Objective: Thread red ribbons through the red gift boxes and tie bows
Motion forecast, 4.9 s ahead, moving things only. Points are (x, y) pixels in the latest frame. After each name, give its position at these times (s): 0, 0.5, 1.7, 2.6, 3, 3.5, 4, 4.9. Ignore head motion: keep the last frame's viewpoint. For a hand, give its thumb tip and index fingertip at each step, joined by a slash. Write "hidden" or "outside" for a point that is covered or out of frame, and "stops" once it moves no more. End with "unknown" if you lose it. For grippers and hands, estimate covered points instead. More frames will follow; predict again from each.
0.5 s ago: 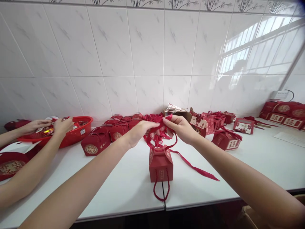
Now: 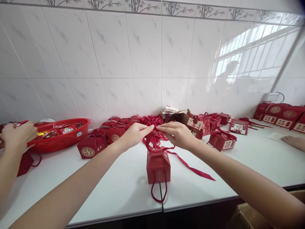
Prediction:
red gift box with cord handle: (158, 167) (158, 166) (157, 166) (155, 165) (152, 169) (151, 169) (153, 165) (153, 166)
red satin ribbon: (156, 135) (158, 154) (154, 156) (153, 149) (148, 151) (149, 153) (151, 154) (151, 157)
left hand: (155, 127)/(151, 139) (112, 157)/(105, 161) (145, 167)/(143, 170) (152, 153)/(159, 150) (152, 158)/(159, 158) (153, 157)/(159, 161) (146, 155)/(146, 158) (145, 162)/(141, 166)
right hand: (163, 132)/(155, 131) (196, 152)/(198, 158) (173, 154)/(177, 162) (155, 151)/(164, 157) (157, 158)/(159, 160) (160, 161)/(162, 160) (167, 158)/(171, 157) (172, 159)/(172, 159)

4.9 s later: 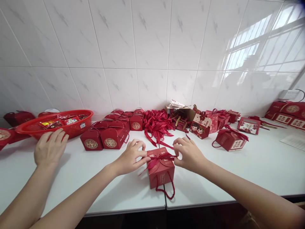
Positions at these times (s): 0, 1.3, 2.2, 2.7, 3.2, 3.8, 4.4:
red gift box with cord handle: (161, 169) hidden (234, 142) stops
red satin ribbon: (159, 158) hidden (237, 133) stops
red gift box with cord handle: (114, 135) (112, 135) (135, 144) (152, 158) (156, 162) (157, 158) (156, 159)
red satin ribbon: (192, 165) (192, 165) (191, 150) hidden hidden hidden hidden
left hand: (149, 158)/(144, 163) (127, 143)/(128, 133) (136, 147)/(135, 139) (149, 163)/(153, 145) (163, 151)/(163, 154) (168, 160)/(163, 162) (163, 155)/(158, 161)

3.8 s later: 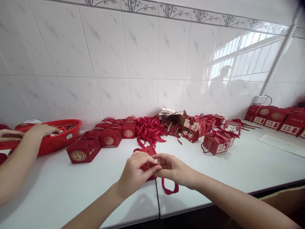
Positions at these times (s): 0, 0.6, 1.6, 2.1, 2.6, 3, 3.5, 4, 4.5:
red gift box with cord handle: (147, 163) (146, 165) (145, 168) (145, 169) (145, 171) (146, 173) stops
red satin ribbon: (167, 190) (174, 188) (172, 192) (172, 192) (171, 192) (172, 193) (172, 192) (161, 174) (161, 147)
left hand: (160, 166)/(155, 168) (155, 161)/(150, 168) (146, 159)/(154, 154) (151, 156)/(155, 153) (152, 155)/(155, 154) (151, 157)/(155, 157) (152, 157)/(153, 160) (146, 148)/(148, 150) (143, 155)/(140, 152)
right hand: (154, 175)/(149, 164) (155, 167)/(154, 168) (155, 157)/(157, 159) (156, 154)/(158, 156) (152, 156)/(157, 158) (151, 158)/(161, 159) (152, 159)/(159, 157) (149, 150)/(149, 149) (170, 122)/(170, 126)

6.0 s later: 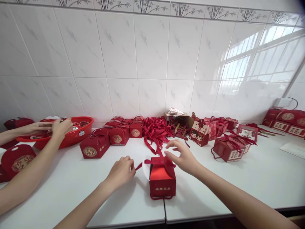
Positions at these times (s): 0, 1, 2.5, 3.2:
left hand: (134, 168)/(133, 172) (157, 161)/(151, 169) (153, 165)/(149, 170) (153, 166)/(150, 168)
right hand: (165, 152)/(166, 150) (169, 162)/(176, 167) (169, 159)/(174, 166) (174, 172)/(176, 168)

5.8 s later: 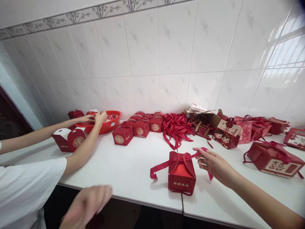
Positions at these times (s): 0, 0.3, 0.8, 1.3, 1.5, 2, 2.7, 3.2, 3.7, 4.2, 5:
red satin ribbon: (180, 158) (180, 159) (180, 159) (181, 156) (182, 155) (182, 155) (182, 152) (183, 134) (183, 134) (179, 159) (182, 161)
left hand: (120, 174)/(127, 173) (163, 179)/(168, 176) (153, 156)/(157, 151) (153, 132)/(157, 132) (164, 123)/(165, 123) (171, 113)/(175, 116) (183, 117)/(186, 125) (186, 131)/(185, 140) (177, 129)/(177, 138) (147, 157)/(142, 162) (170, 154)/(167, 158)
right hand: (199, 149)/(193, 149) (196, 152)/(194, 148) (201, 146)/(197, 151) (206, 136)/(202, 136) (206, 127)/(201, 127) (201, 124)/(196, 126) (188, 122)/(185, 123) (188, 123)/(189, 131) (195, 131)/(188, 131) (220, 163)/(219, 162) (196, 162)/(206, 167)

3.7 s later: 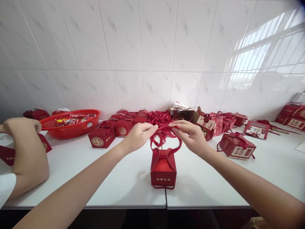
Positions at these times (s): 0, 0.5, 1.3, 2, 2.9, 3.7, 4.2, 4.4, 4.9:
red gift box with cord handle: (163, 169) (163, 169) (166, 169) (170, 168) (166, 167) (167, 171) (167, 170) (167, 169) (168, 173)
red satin ribbon: (165, 132) (162, 157) (165, 159) (167, 158) (165, 151) (164, 157) (165, 157) (166, 158) (157, 157)
left hand: (159, 127)/(159, 137) (129, 159)/(124, 165) (153, 154)/(151, 157) (152, 168)/(154, 169) (162, 152)/(168, 151) (159, 155)/(158, 160) (161, 152)/(156, 160) (157, 155)/(151, 159) (159, 160)/(157, 157)
right hand: (176, 128)/(169, 129) (198, 156)/(198, 155) (178, 158)/(187, 162) (180, 149)/(184, 158) (163, 153)/(165, 157) (175, 159)/(175, 160) (179, 158)/(181, 159) (182, 161)/(185, 162) (170, 186)/(159, 157)

